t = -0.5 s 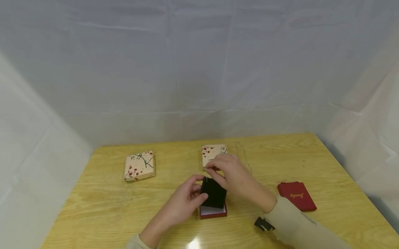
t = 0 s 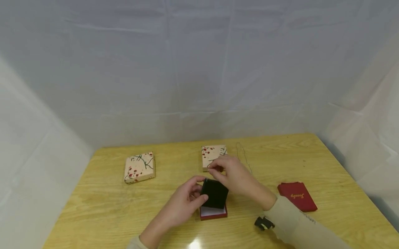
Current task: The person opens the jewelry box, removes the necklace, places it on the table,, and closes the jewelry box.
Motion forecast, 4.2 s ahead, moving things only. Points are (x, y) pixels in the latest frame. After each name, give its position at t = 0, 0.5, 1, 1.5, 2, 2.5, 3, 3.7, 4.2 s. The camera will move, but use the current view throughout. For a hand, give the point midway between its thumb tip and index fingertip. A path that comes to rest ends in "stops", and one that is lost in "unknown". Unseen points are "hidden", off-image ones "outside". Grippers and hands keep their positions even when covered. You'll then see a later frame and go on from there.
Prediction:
silver necklace with pendant: (208, 173) (220, 175) (223, 175) (227, 172) (230, 173) (236, 166) (252, 159) (272, 153) (263, 151)
right hand: (203, 170) (209, 169) (215, 165) (221, 164) (226, 164) (234, 154) (249, 144) (273, 134) (261, 122)

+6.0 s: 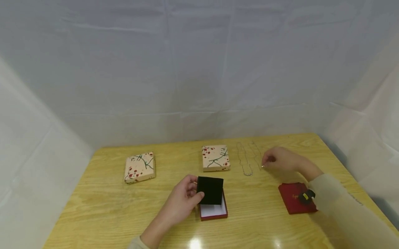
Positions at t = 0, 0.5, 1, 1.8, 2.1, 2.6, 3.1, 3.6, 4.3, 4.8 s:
black foam insert: (209, 191) (209, 191) (210, 190) (210, 189) (210, 188) (213, 190) (215, 191) (221, 193) (225, 199) (223, 201)
left hand: (198, 185) (198, 185) (198, 184) (197, 182) (197, 182) (199, 183) (198, 184) (197, 188) (199, 199) (199, 201)
right hand: (256, 164) (255, 169) (255, 168) (228, 174) (218, 181) (211, 187) (213, 190) (218, 193) (221, 196) (220, 198)

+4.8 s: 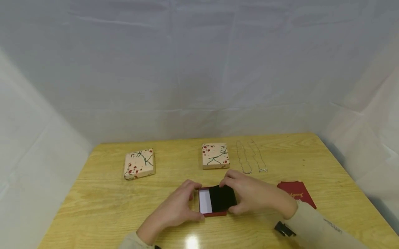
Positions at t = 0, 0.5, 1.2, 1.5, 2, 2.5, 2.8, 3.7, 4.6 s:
black foam insert: (223, 199) (217, 199) (212, 200) stops
right hand: (219, 195) (214, 201) (211, 205) (211, 206) (210, 202) (210, 202) (210, 199) (248, 183) (280, 194)

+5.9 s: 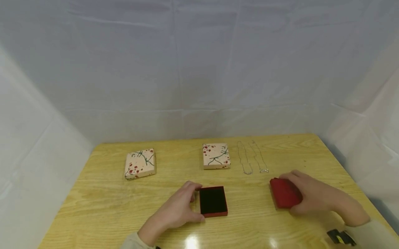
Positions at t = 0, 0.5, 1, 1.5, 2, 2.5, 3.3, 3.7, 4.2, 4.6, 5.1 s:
red jewelry box base: (213, 203) (214, 203) (216, 204) (217, 204) (212, 214) (213, 215) hidden hidden hidden hidden hidden
red jewelry box lid with gold lettering: (287, 192) (269, 191) (252, 191) (238, 193) (224, 199) (219, 199) stops
right hand: (276, 192) (258, 190) (241, 190) (228, 191) (216, 195) (212, 197) (209, 197) (209, 197) (209, 197) (210, 197) (216, 197)

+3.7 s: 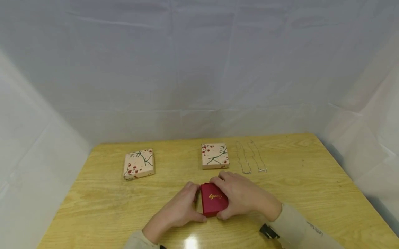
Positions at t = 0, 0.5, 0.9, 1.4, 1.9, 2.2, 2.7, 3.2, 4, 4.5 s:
red jewelry box lid with gold lettering: (214, 199) (215, 198) (215, 198) (217, 198) (217, 198) (216, 199) (215, 199) (215, 198) (204, 192) (192, 180)
left hand: (200, 202) (200, 199) (203, 197) (203, 197) (203, 197) (203, 197) (204, 196) (203, 196) (192, 189) (181, 178)
right hand: (208, 197) (208, 197) (209, 197) (215, 196) (215, 197) (215, 197) (214, 198) (214, 197) (221, 193) (227, 194)

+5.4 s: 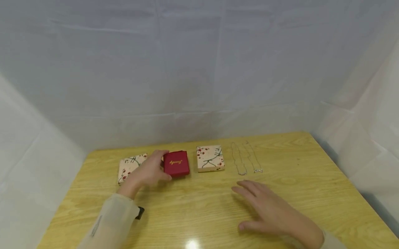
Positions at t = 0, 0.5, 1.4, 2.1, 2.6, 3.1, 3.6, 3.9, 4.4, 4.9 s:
left hand: (166, 162) (167, 160) (168, 161) (166, 159) (163, 159) (152, 159) (136, 165) (132, 168) (129, 168) (129, 170)

